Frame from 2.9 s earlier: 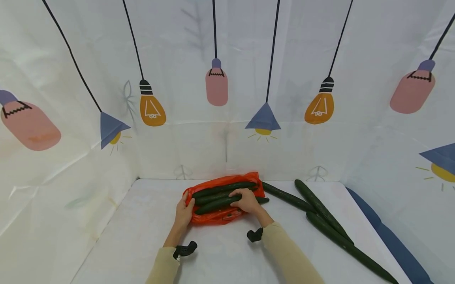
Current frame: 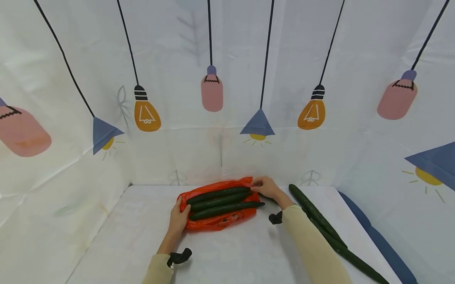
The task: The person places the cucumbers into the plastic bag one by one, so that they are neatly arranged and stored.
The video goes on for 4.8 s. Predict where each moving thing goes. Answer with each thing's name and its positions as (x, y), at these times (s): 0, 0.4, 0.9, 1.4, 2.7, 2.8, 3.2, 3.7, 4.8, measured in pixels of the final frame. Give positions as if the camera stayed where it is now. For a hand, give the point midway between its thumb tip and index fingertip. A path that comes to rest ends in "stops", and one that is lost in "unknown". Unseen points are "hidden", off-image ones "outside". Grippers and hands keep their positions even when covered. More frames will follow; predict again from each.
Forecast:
slender green cucumber: (280, 202) (280, 202) (280, 202) (280, 202) (281, 199) (281, 199) (279, 191) (282, 182) (243, 176)
right hand: (252, 189) (260, 190) (266, 191) (271, 196) (272, 198) (272, 196) (270, 190) (272, 180) (233, 180)

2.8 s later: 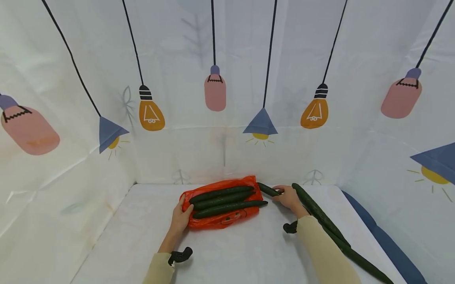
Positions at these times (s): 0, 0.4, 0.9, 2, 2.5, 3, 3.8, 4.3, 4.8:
slender green cucumber: (284, 197) (282, 190) (285, 181) (245, 176) (234, 178) (226, 184) (222, 190) (221, 194) (220, 195)
right hand: (274, 196) (273, 189) (275, 179) (236, 179) (224, 183) (217, 189) (212, 193) (212, 198) (211, 200)

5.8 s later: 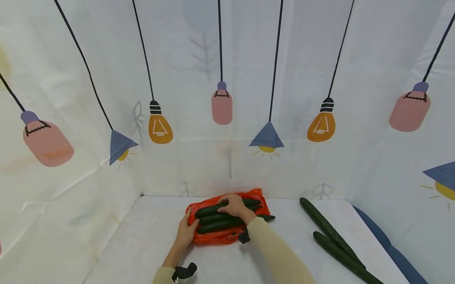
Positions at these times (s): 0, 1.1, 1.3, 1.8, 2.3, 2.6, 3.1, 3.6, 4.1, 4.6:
thick green cucumber: (330, 230) (330, 230) (330, 230) (330, 230) (330, 230) (330, 230) (330, 230) (337, 242) (331, 238) (317, 223)
right hand: (217, 210) (241, 206) (249, 206) (275, 210) (304, 211) (314, 213) (325, 217) (323, 222) (321, 220) (308, 211)

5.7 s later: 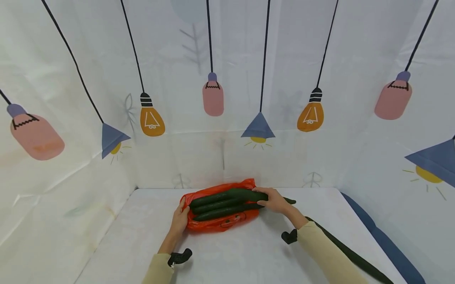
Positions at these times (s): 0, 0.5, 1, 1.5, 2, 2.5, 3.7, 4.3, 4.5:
thick green cucumber: (261, 196) (243, 198) (234, 199) (228, 201) (225, 201) stops
right hand: (255, 198) (238, 201) (227, 202) (221, 203) (217, 204) (217, 204) (220, 208) (226, 207) (230, 205)

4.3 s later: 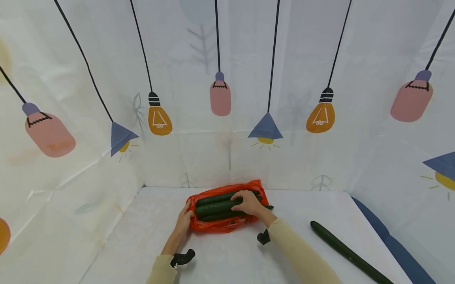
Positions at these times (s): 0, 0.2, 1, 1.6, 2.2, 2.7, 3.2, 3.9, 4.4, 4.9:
long dark green cucumber: (353, 257) (353, 257) (353, 257) (353, 257) (353, 257) (353, 257) (354, 255) (319, 231) (299, 211) (279, 195)
right hand: (231, 207) (235, 206) (277, 224) (320, 241) (349, 258) (356, 264) (346, 253) (310, 231) (291, 211) (272, 197)

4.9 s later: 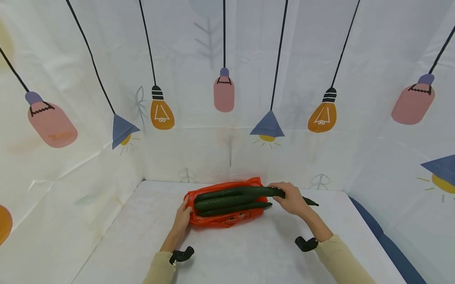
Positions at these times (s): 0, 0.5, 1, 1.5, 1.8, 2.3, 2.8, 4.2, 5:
long dark green cucumber: (279, 192) (259, 188) (244, 187) (235, 188) (233, 188) (229, 190) (226, 192) stops
right hand: (272, 194) (255, 189) (239, 187) (231, 188) (228, 188) (224, 191) (220, 193) (220, 196) (234, 192)

